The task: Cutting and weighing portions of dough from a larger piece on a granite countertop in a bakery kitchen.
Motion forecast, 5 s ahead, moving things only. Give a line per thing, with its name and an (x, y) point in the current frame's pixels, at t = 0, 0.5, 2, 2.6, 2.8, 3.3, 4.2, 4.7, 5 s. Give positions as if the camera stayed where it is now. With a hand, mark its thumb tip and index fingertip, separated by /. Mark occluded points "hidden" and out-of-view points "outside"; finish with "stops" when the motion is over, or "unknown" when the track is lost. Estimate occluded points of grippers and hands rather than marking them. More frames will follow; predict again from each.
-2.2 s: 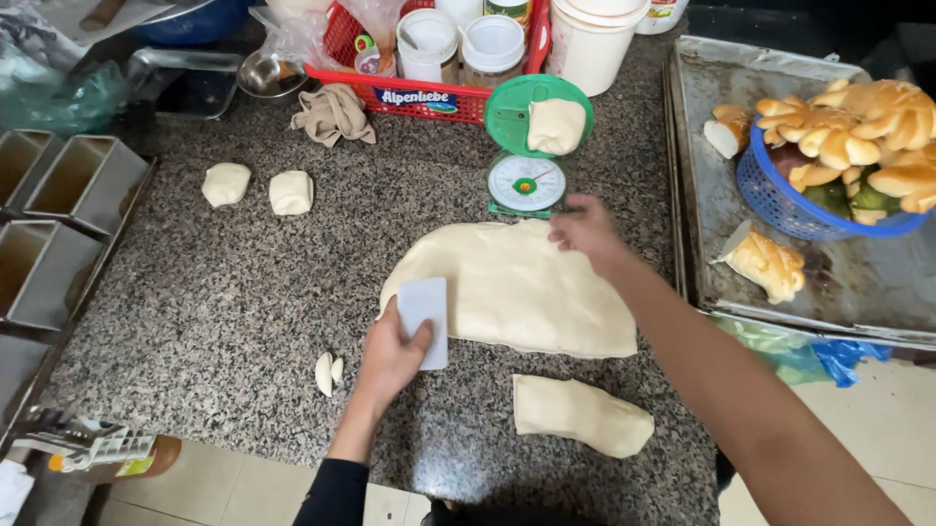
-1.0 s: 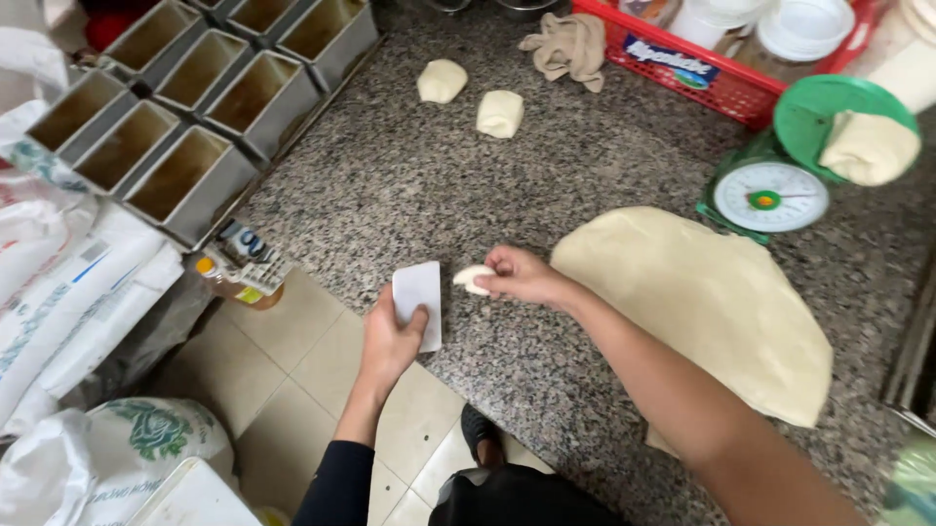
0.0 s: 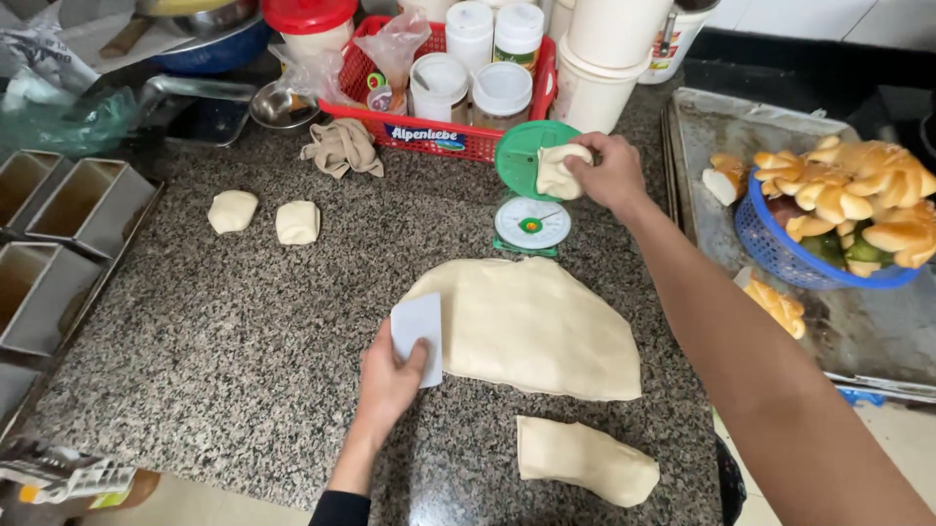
white plastic dough scraper: (417, 338) (426, 338) (432, 354) (376, 378) (333, 399) (248, 450) (294, 404) (277, 404) (343, 363)
slender dough scraps: (576, 153) (598, 146) (631, 180) (563, 157) (466, 206) (341, 409) (362, 382) (414, 330) (534, 199)
left hand: (424, 341)/(412, 317) (433, 343)/(420, 318) (439, 357)/(424, 330) (382, 383)/(360, 360) (339, 400)/(320, 385) (252, 465)/(235, 452) (297, 430)/(282, 409) (282, 421)/(269, 404) (348, 375)/(336, 351)
right hand: (569, 163)/(576, 144) (586, 153)/(604, 139) (635, 150)/(626, 163) (558, 169)/(568, 153) (460, 217)/(472, 187) (320, 429)/(319, 397) (337, 380)/(342, 380) (393, 319)/(397, 315) (525, 200)/(527, 193)

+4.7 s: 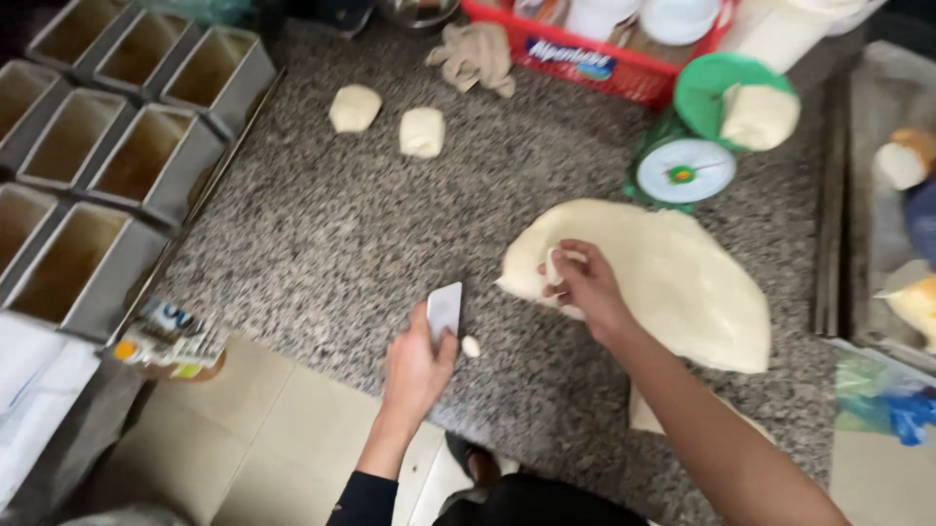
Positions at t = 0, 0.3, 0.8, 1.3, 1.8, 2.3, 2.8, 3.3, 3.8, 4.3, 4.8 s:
white plastic dough scraper: (443, 314) (519, 287) (589, 278) (590, 286) (525, 316) (388, 320) (418, 310) (590, 353) (564, 400) (528, 378) (607, 376)
folded dough portion: (759, 115) (759, 115) (759, 115) (744, 133) (693, 121) (561, 22) (496, 158) stops
cut strip of dough: (651, 412) (651, 412) (651, 412) (651, 412) (651, 412) (651, 412) (651, 412) (672, 418) (663, 405) (566, 376) (567, 377)
slender dough scraps: (554, 269) (732, 151) (775, 98) hidden hidden hidden hidden hidden hidden hidden hidden
left hand: (449, 331)/(434, 313) (524, 299)/(511, 274) (597, 285)/(578, 259) (599, 293)/(580, 270) (534, 318)/(513, 296) (395, 324)/(376, 313) (423, 313)/(410, 293) (596, 357)/(585, 328) (571, 403)/(553, 368) (533, 402)/(511, 378) (599, 417)/(590, 377)
right hand: (558, 253)/(555, 250) (736, 151)/(734, 144) (782, 101)/(793, 90) (741, 109)/(771, 102) (744, 64)/(693, 84) (556, 26)/outside (551, 178)/(572, 161) (685, 430)/(721, 370) (699, 441)/(698, 400) (603, 432)/(619, 362) (605, 422)/(605, 367)

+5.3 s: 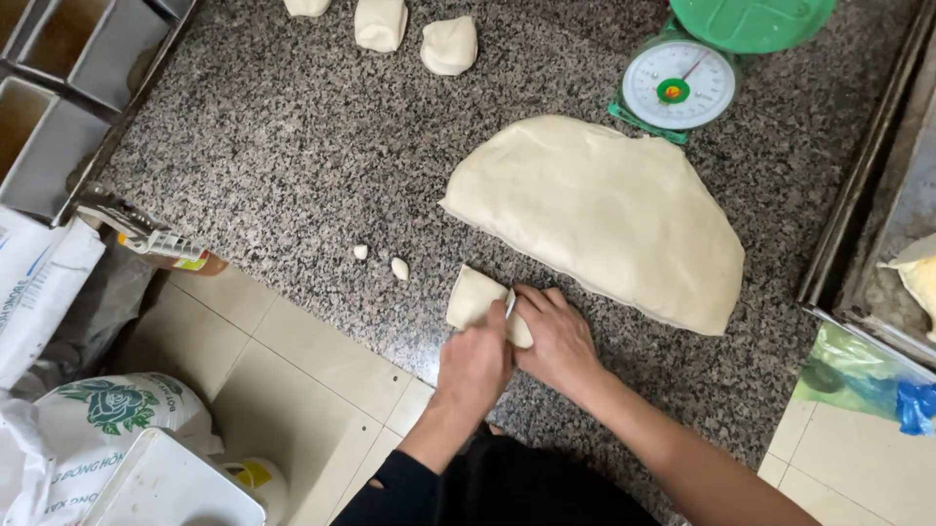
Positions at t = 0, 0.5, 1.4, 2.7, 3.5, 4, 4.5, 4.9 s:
white plastic dough scraper: (509, 304) (523, 265) (426, 280) (499, 227) (569, 354) (603, 354) (609, 340) (584, 263)
cut strip of dough: (488, 304) (500, 298) (537, 344) (537, 344) (521, 327) (546, 335) (539, 330) (539, 330)
wedge-shaped dough portion: hidden hidden (558, 187) outside stops
small dough trimming: hidden hidden hidden hidden hidden hidden (651, 341) (834, 50)
left hand: (500, 340)/(496, 304) (510, 303)/(508, 267) (434, 290)/(408, 257) (502, 244)/(488, 211) (559, 384)/(555, 344) (588, 386)/(587, 361) (605, 350)/(598, 316) (595, 269)/(584, 224)
right hand: (509, 347)/(513, 303) (506, 355)/(520, 296) (541, 234)/(553, 146) (781, 86)/(841, 58) (572, 369)/(577, 334) (594, 385)/(600, 353) (634, 348)/(648, 328) (810, 70)/outside

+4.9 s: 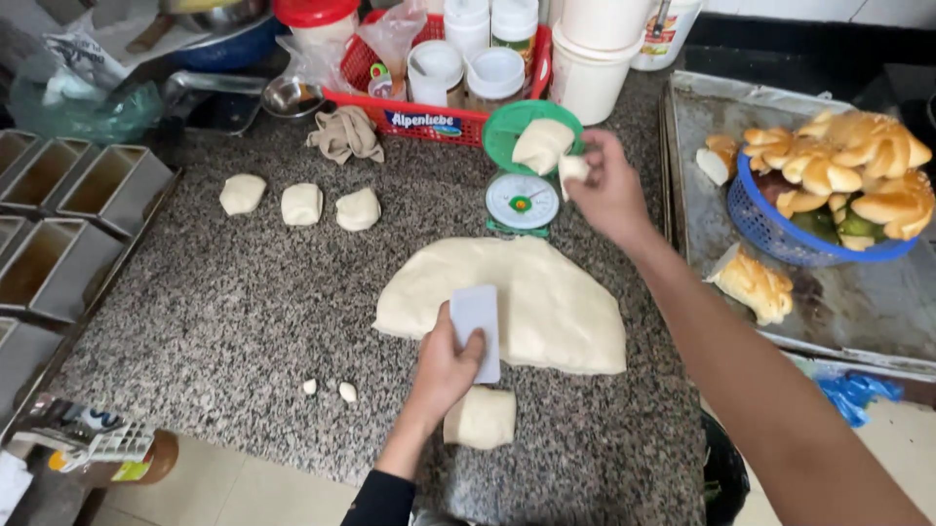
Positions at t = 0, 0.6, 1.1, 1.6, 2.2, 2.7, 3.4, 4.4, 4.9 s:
white plastic dough scraper: (475, 330) (473, 309) (479, 315) (358, 368) (355, 370) (368, 338) (427, 291) (386, 331) (259, 383)
wedge-shaped dough portion: (541, 145) (541, 145) (541, 145) (541, 145) (541, 145) (541, 145) (541, 145) (533, 138) (321, 219)
small dough trimming: (573, 171) (576, 147) (578, 128) (410, 259) (376, 382) (397, 365) (574, 108) hidden hidden
left hand: (482, 332)/(468, 304) (479, 307)/(465, 286) (484, 315)/(471, 293) (364, 367)/(340, 348) (356, 396)/(347, 377) (378, 371)/(362, 356) (431, 305)/(411, 280) (391, 334)/(374, 314) (263, 384)/(243, 367)
right hand: (567, 183)/(581, 138) (560, 134)/(570, 100) (558, 131)/(570, 107) (411, 274)/(413, 247) (375, 391)/(370, 375) (402, 373)/(395, 350) (571, 115)/(575, 99) (507, 125)/(536, 123) (289, 220)/(317, 179)

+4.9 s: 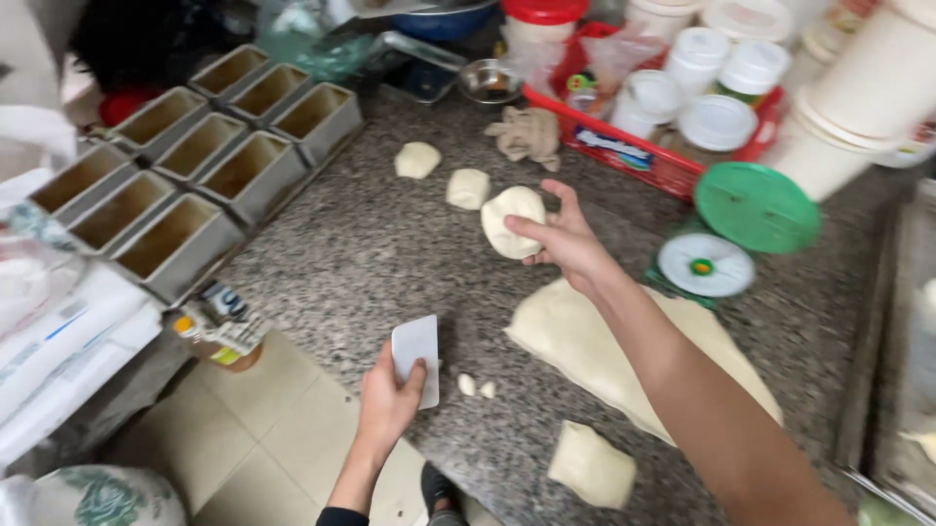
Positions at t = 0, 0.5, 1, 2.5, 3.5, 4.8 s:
white plastic dough scraper: (415, 358) (288, 349) (362, 329) (515, 401) (600, 405) (557, 415)
cut strip of dough: (591, 465) (591, 465) (591, 465) (545, 414) (551, 405) (547, 402)
wedge-shaped dough portion: (513, 222) (373, 120) (380, 190) stops
left hand: (421, 361)/(404, 337) (290, 350)/(278, 333) (364, 329)/(357, 313) (509, 437)/(499, 396) (592, 445)/(589, 415) (545, 442)/(537, 404)
right hand: (511, 220)/(541, 187) (337, 98)/(363, 59) (437, 230)/(454, 213) (554, 463)/(579, 412) (601, 448)/(598, 406) (551, 467)/(579, 390)

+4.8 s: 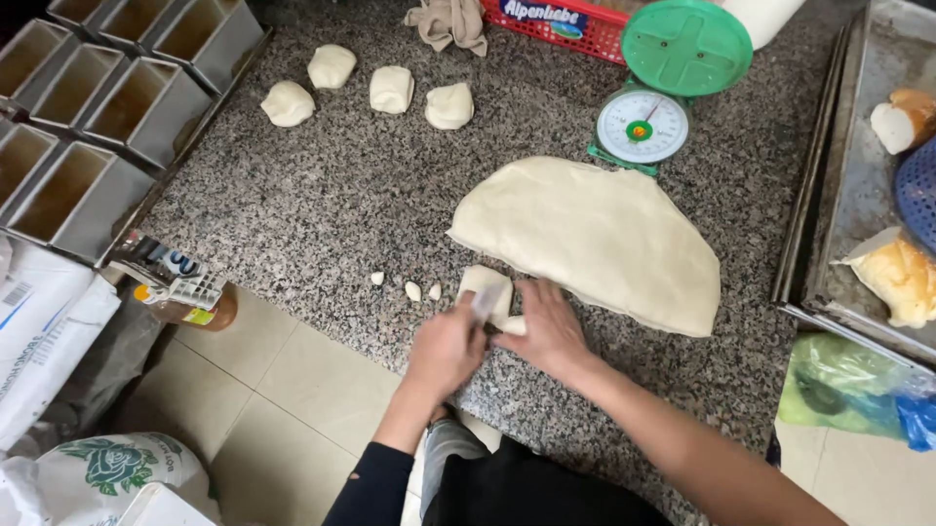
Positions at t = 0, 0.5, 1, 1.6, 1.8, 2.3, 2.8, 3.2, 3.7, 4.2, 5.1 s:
white plastic dough scraper: (486, 300) (528, 296) (438, 281) (498, 225) (524, 201) (525, 219) (491, 278) (387, 302) (329, 314) (398, 223) (485, 202)
cut strip of dough: (487, 292) (486, 290) (471, 295) (670, 75) (695, 50) (692, 60) (692, 60) (692, 60) (692, 60) (692, 60) (700, 56)
oblong dough offcut: (513, 326) (531, 345) (532, 344) (532, 344) (532, 344) (532, 344) (531, 334) (487, 324) (482, 318) (477, 312) (477, 312)
tiny dough bit: (434, 292) (434, 292) (434, 292) (434, 292) (434, 292) (434, 292) (434, 292) (434, 292) (428, 286) (553, 113) hidden
left hand: (476, 327)/(466, 293) (512, 326)/(513, 304) (442, 292)/(422, 261) (507, 229)/(492, 205) (531, 212)/(515, 184) (532, 228)/(517, 201) (499, 283)/(485, 255) (397, 308)/(375, 283) (335, 317)/(302, 296) (404, 227)/(392, 209) (492, 206)/(481, 183)
right hand: (492, 349)/(513, 275) (524, 361)/(528, 333) (471, 326)/(463, 264) (651, 110)/(698, 19) (681, 79)/outside (688, 104)/(758, 23) (540, 355)/(530, 301) (475, 346)/(481, 319) (426, 292)/(420, 273) (562, 111)/(552, 110) (684, 50)/(707, 51)

